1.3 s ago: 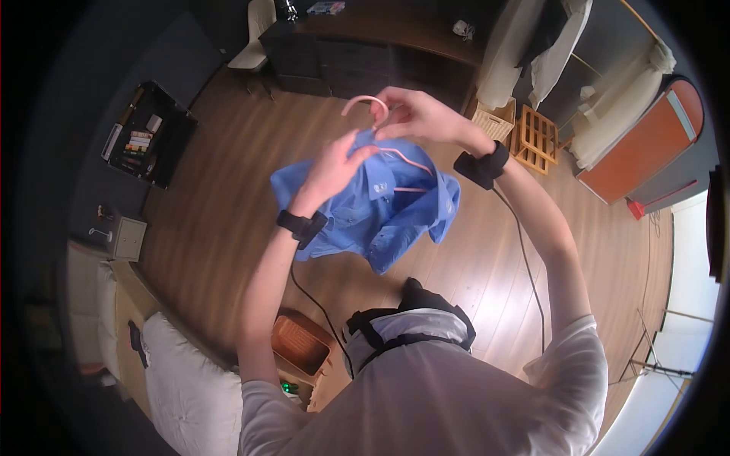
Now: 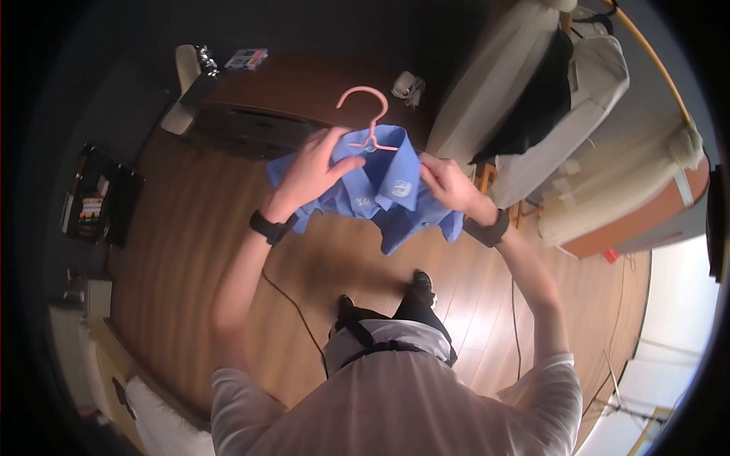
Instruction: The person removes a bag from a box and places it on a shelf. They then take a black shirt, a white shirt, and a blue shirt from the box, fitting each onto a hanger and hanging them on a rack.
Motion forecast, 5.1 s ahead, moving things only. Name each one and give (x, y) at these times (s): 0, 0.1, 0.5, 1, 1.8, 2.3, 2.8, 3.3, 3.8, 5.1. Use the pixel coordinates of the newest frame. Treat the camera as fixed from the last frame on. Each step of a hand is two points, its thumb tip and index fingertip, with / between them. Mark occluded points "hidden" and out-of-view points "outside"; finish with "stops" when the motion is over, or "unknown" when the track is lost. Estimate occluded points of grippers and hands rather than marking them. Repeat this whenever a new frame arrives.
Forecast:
blue collared shirt: (374, 192) (393, 175) (455, 167) (496, 205) (555, 270) (591, 250) (615, 241) (635, 232) (630, 189) (624, 102)
pink hanger: (372, 137) (398, 122) (452, 116) (479, 162) (553, 225) (588, 226) (612, 219) (635, 196) (638, 146) (622, 37)
left hand: (360, 162)/(354, 132) (343, 158)/(334, 133) (337, 175)/(337, 171) (467, 193)/(455, 178) (560, 230)/(557, 222) (591, 233)/(588, 227) (615, 229)/(613, 225) (636, 208)/(636, 195) (642, 157)/(641, 143) (632, 113)/(625, 104)
right hand: (419, 170)/(422, 172) (446, 150)/(446, 153) (510, 131)/(505, 134) (513, 183)/(506, 181) (567, 252)/(559, 244) (599, 250)/(593, 246) (617, 220)/(614, 209) (636, 199)/(635, 193) (635, 147)/(634, 139) (624, 41)/(618, 34)

